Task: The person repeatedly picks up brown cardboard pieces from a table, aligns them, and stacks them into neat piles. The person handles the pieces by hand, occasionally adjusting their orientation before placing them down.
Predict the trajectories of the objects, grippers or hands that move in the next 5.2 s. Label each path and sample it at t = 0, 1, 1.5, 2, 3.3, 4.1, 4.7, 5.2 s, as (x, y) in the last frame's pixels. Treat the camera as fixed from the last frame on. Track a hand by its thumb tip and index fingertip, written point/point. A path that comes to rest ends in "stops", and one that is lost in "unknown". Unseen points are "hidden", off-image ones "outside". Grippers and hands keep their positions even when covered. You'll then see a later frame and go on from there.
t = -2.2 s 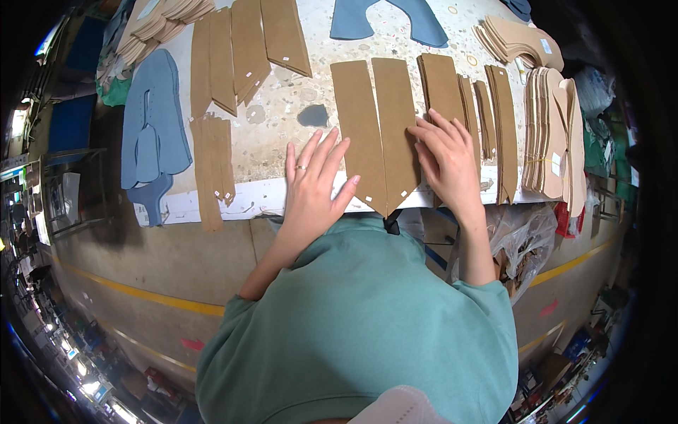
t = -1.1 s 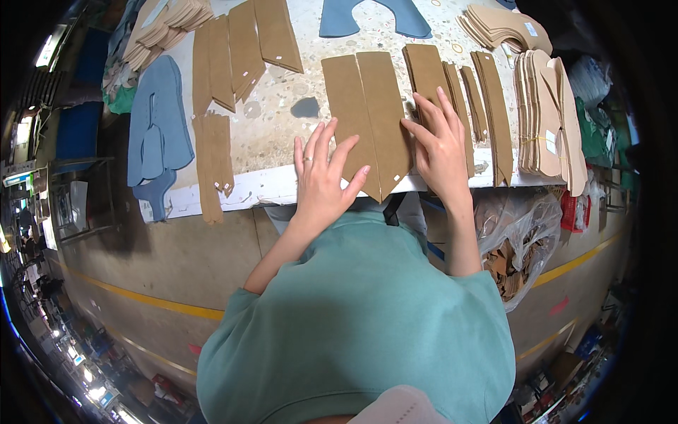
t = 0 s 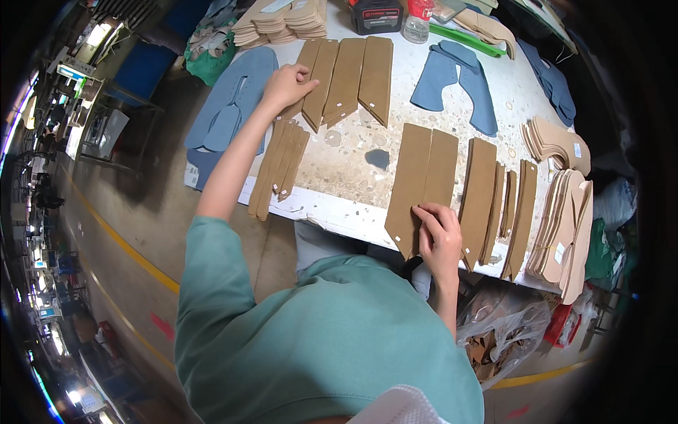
medium brown piece with pointed tip: (320, 83) (322, 87) (387, 178) (387, 177) (388, 183) stops
medium brown piece with pointed tip: (305, 61) (305, 61) (305, 61) (305, 61) (297, 81) (368, 160) (370, 170) (366, 178)
left hand: (316, 84)/(304, 73) (301, 61)/(318, 53) (381, 197)/(383, 163) (379, 210)/(384, 182) (296, 81)/(301, 74) (357, 181)/(363, 149) (354, 201)/(363, 164) (348, 194)/(354, 165)
right hand: (425, 225)/(420, 210) (442, 229)/(438, 216) (437, 229)/(431, 217) (393, 209)/(395, 185) (385, 210)/(387, 195) (412, 218)/(409, 209) (414, 216)/(411, 207) (436, 223)/(433, 212)

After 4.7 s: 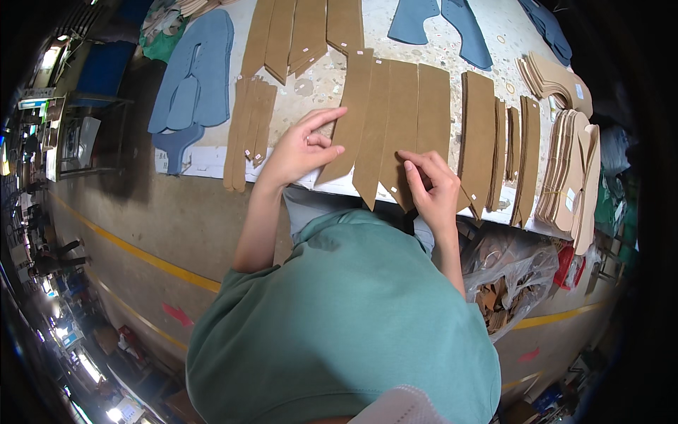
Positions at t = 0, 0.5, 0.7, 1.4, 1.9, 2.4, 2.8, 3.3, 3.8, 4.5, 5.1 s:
medium brown piece with pointed tip: (374, 129) (374, 129) (374, 129) (394, 130) (367, 114) (366, 124) stops
medium brown piece with pointed tip: (351, 117) (347, 126) (347, 125) (335, 124) stops
long thin brown strip: hidden hidden hidden hidden hidden hidden hidden (234, 137) (238, 129) (303, 170) (380, 122)
left hand: (338, 153)/(343, 111) (330, 146)/(333, 113) (344, 124)/(339, 88) (334, 119)/(332, 91) (336, 117)/(334, 88) (338, 122)/(339, 91) (335, 142)/(336, 105) (302, 129)/(297, 109) (240, 82)/(242, 73) (307, 180)/(320, 126) (324, 119)/(325, 115)
right hand: (409, 162)/(404, 153) (435, 169)/(431, 157) (413, 157)/(409, 144) (397, 145)/(409, 94) (369, 141)/(370, 104) (368, 157)/(374, 119) (437, 158)/(441, 137) (372, 163)/(370, 136) (370, 163)/(367, 138) (330, 164)/(335, 158) (438, 121)/(452, 129)

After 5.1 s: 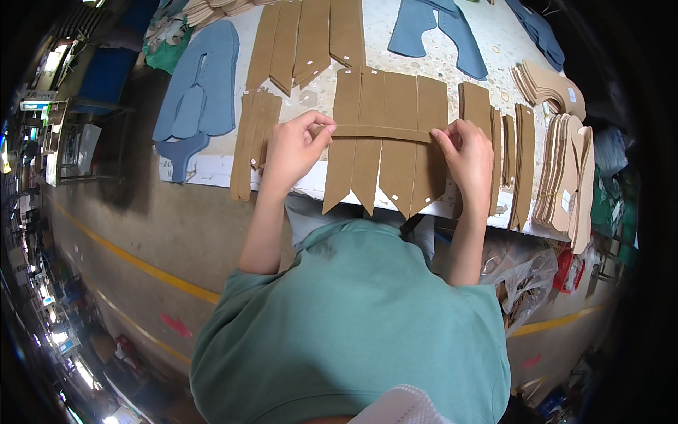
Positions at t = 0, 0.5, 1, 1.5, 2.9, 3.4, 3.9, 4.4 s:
long thin brown strip: (245, 143) (245, 143) (248, 141) (249, 130) (380, 144) stops
short thin brown strip: (269, 127) (269, 127) (269, 127) (269, 127) (269, 127) (271, 129) (272, 123) (368, 162)
left hand: (327, 130)/(328, 126) (239, 113)/(235, 109) (260, 110)/(251, 108) (259, 105)/(252, 106) (248, 121)/(245, 118) (265, 124)/(256, 118) (277, 126)/(272, 125) (338, 162)/(337, 157)
right hand: (436, 131)/(449, 138) (438, 126)/(445, 120) (440, 145)/(444, 141) (433, 151)/(437, 146) (460, 150)/(461, 143) (440, 152)/(445, 147) (443, 153)/(445, 145) (406, 163)/(402, 157)

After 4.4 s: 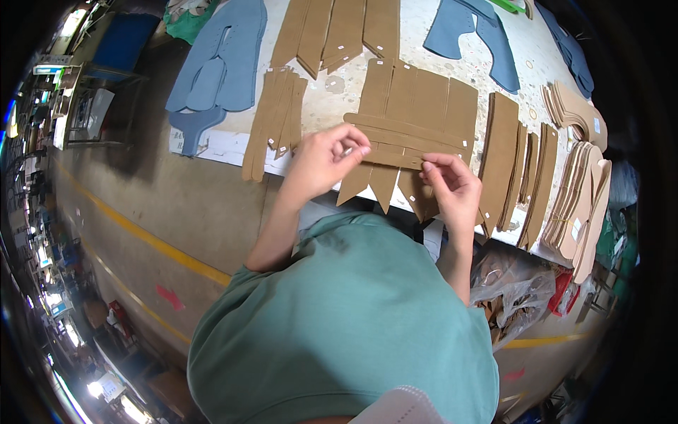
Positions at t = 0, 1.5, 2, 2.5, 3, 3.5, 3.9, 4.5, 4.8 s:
short thin brown strip: (390, 158) (404, 155) (404, 155) (404, 155) (404, 155) (396, 154) (411, 173) (490, 165) (536, 170)
short thin brown strip: (280, 114) (390, 174) (400, 175) (403, 166) (402, 153) (395, 151) (407, 170) (488, 163) (536, 168)
left hand: (358, 153)/(358, 148) (351, 157)/(349, 150) (348, 158)/(353, 151) (366, 160)/(368, 151) (364, 142)/(370, 136) (355, 132)/(360, 122) (392, 173)/(401, 162) (390, 141)/(394, 136) (374, 138)/(377, 135)
right hand: (427, 164)/(424, 157) (424, 183)/(435, 175) (466, 189)/(466, 183) (436, 178)/(441, 173) (434, 167)/(439, 160) (431, 170)/(438, 163) (404, 176)/(417, 161) (487, 167)/(490, 157) (539, 161)/(539, 152)

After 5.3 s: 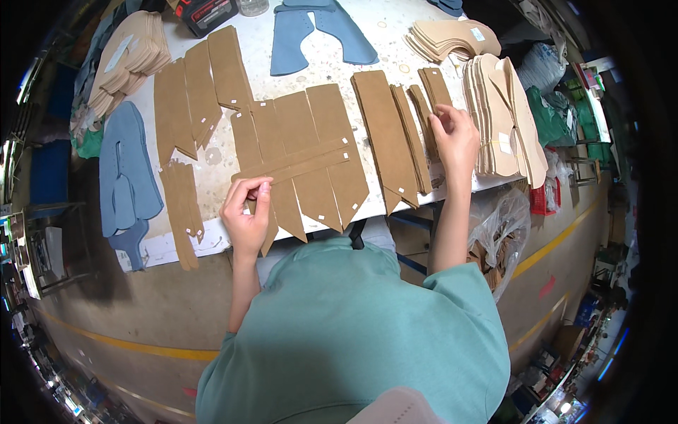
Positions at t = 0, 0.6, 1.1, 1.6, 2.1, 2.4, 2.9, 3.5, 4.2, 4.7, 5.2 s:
long thin brown strip: (292, 158) (292, 158) (292, 158) (292, 158) (289, 154) (294, 170) (302, 167) (412, 116) (412, 138) (407, 133) (407, 133)
long thin brown strip: (296, 170) (296, 170) (296, 170) (296, 170) (296, 170) (294, 172) (303, 170) (413, 119) (412, 140) (407, 135) (407, 135)
short thin brown strip: (425, 120) (423, 116) (419, 105) (421, 111) (424, 118) stops
short thin brown strip: (425, 118) (423, 114) (419, 102) (421, 109) (424, 117) stops
left hand: (265, 184)/(267, 180) (264, 186)/(266, 181) (231, 200)/(236, 195) (240, 177)/(237, 164) (242, 175)/(234, 172) (246, 188)/(242, 180) (286, 160)/(284, 144) (383, 159)/(394, 171) (439, 202)/(445, 199) (314, 174)/(328, 170) (183, 184)/(185, 173)
right hand: (432, 119)/(438, 109) (427, 132)/(439, 113) (411, 91)/(420, 73) (399, 102)/(403, 90) (348, 141)/(348, 135) (348, 151)/(348, 145) (345, 162)/(348, 154) (447, 71)/(452, 52) (397, 76)/(394, 62) (415, 168)/(426, 143) (424, 170)/(438, 141)

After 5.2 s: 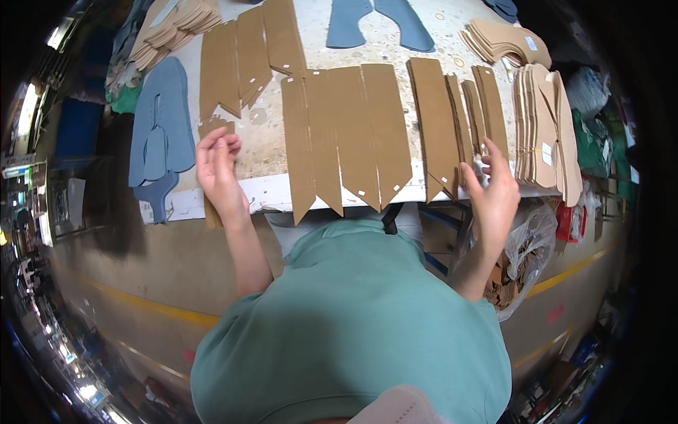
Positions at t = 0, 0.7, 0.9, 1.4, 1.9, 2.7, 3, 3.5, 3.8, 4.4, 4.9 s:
wide brown piece with slanted tip: (354, 132) (354, 132) (354, 132) (354, 132) (353, 140) (395, 125) (436, 124) (435, 126) (436, 126) (429, 116) (437, 125)
wide brown piece with slanted tip: (389, 129) (387, 129) (402, 133) (344, 125) (352, 133) (390, 117) (434, 118) (434, 122) (436, 121) (428, 112) (434, 122)
left hand: (222, 140)/(226, 129) (285, 151)/(288, 145) (278, 148)/(282, 142) (339, 156)/(330, 124) (345, 173)/(343, 143) (271, 140)/(273, 131) (272, 141)/(275, 132) (272, 140)/(275, 132) (270, 140)/(274, 132) (268, 151)/(270, 142) (302, 172)/(283, 156)
right hand: (467, 165)/(484, 139) (392, 142)/(401, 99) (409, 142)/(408, 95) (362, 144)/(360, 109) (372, 161)/(369, 128) (405, 128)/(388, 100) (450, 128)/(447, 99) (451, 135)/(449, 111) (397, 171)/(392, 155) (416, 140)/(438, 112) (332, 156)/(342, 109)

